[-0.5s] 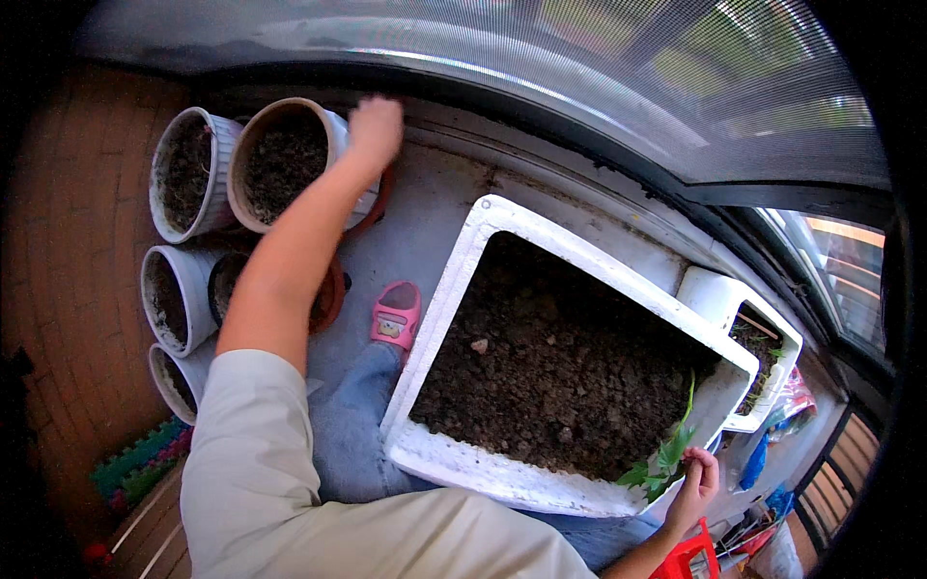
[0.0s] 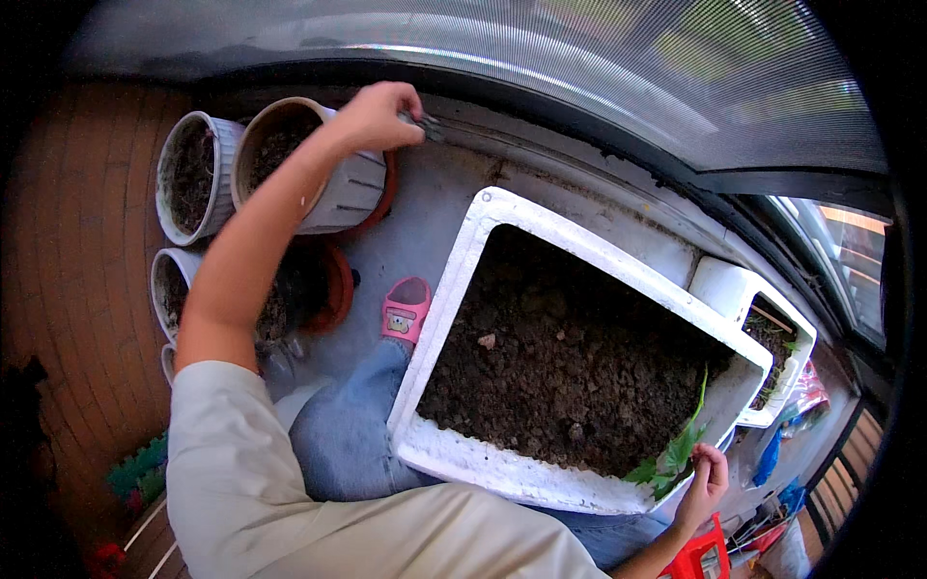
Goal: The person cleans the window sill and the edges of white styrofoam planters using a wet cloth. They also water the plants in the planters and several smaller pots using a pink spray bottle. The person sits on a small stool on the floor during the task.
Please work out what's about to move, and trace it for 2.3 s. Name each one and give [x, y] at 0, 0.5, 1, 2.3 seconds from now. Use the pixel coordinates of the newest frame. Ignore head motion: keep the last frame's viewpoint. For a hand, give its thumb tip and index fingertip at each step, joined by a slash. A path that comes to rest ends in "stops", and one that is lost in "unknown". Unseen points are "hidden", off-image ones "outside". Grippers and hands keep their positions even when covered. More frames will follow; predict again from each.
gray-green cloth: [423, 126] [396, 78] [387, 79] [546, 110]
left hand: [411, 132]/[408, 115] [397, 88]/[380, 73] [392, 67]/[379, 69] [548, 116]/[540, 105]

